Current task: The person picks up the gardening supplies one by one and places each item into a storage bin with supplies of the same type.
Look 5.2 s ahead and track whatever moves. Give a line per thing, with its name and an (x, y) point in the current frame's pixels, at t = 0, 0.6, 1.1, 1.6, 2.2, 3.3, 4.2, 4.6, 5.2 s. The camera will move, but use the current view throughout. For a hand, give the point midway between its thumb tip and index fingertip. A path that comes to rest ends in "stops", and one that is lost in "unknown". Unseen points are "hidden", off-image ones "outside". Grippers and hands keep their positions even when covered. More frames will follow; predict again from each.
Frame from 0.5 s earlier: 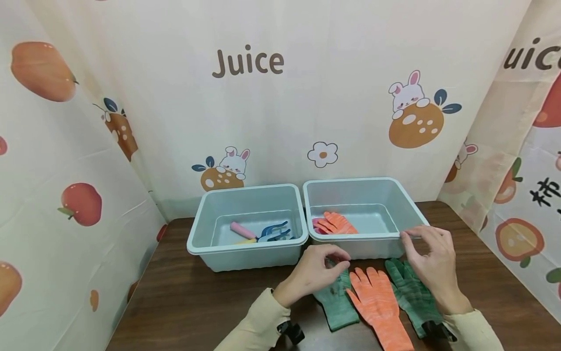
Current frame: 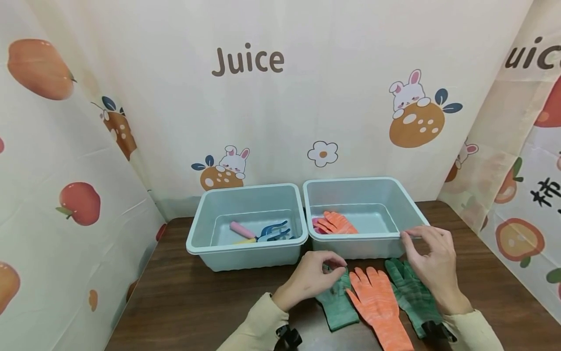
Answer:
left hand: (347, 270) (342, 276) (339, 290) (339, 294) (339, 298) (338, 291) (336, 288) (335, 286) (338, 283)

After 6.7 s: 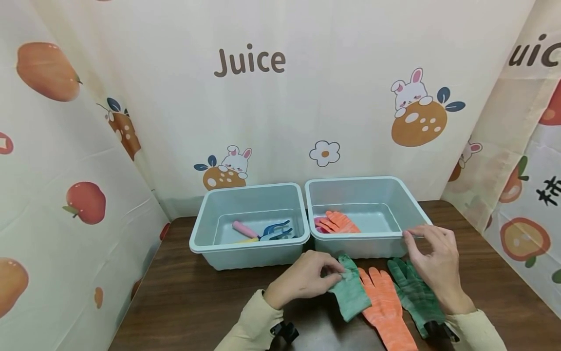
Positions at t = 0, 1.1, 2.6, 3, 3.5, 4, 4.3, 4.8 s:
light green work glove: (347, 287) (357, 279) (362, 262) (365, 260) (365, 256) (363, 251) (362, 242) (358, 231)
left hand: (344, 278) (352, 271) (357, 255) (359, 252) (359, 248) (358, 242) (355, 235) (350, 224)

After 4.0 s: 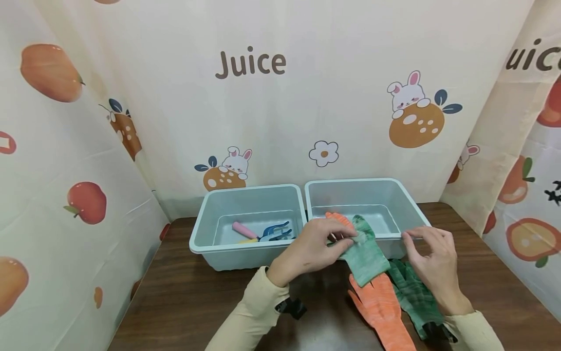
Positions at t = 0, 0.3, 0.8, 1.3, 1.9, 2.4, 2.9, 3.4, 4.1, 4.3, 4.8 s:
light green work glove: (362, 251) (362, 241) (359, 230) (359, 220) (364, 214) (358, 209) (363, 205) (359, 207) (345, 225) stops
left hand: (357, 242) (354, 235) (349, 224) (348, 214) (354, 206) (349, 203) (354, 200) (350, 202) (353, 206) (355, 208) (367, 221)

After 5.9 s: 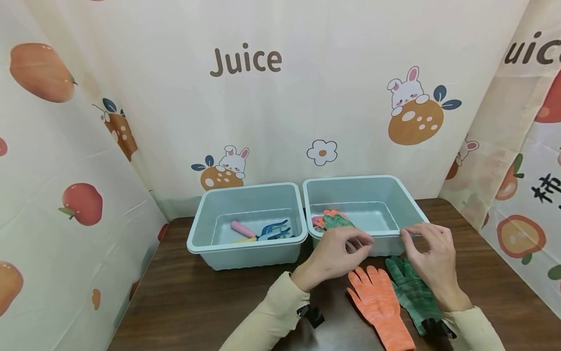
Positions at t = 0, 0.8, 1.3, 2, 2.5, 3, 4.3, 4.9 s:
left hand: (374, 249) (380, 275) (377, 279) (377, 288) (378, 293) (376, 299) (378, 300) (382, 295)

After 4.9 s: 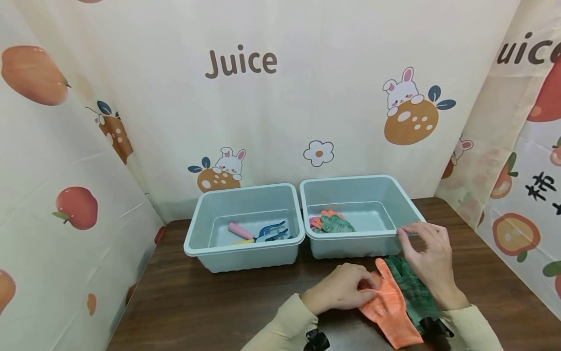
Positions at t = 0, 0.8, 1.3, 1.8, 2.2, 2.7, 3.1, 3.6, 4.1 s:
orange work glove: (387, 302) (387, 300) (386, 299) (385, 296) (386, 292) (387, 287) (390, 279) (389, 271) (385, 249)
left hand: (380, 295) (379, 293) (379, 291) (377, 288) (379, 285) (377, 279) (379, 271) (378, 261) (372, 240)

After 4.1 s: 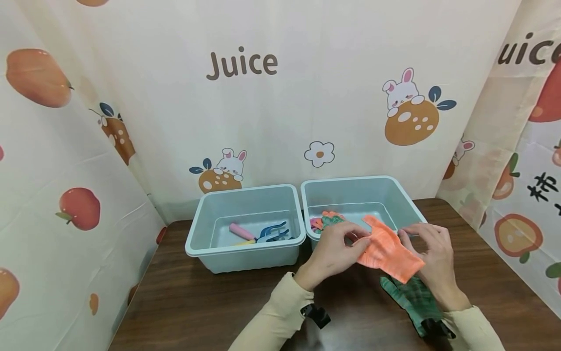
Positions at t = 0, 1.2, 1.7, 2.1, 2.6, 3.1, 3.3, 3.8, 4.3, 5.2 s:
orange work glove: (386, 250) (363, 218) (359, 209) (340, 208) (333, 219) stops
left hand: (372, 241) (353, 211) (348, 206) (348, 209) (353, 215) (374, 234) (377, 242) (391, 271) (396, 288) (394, 302)

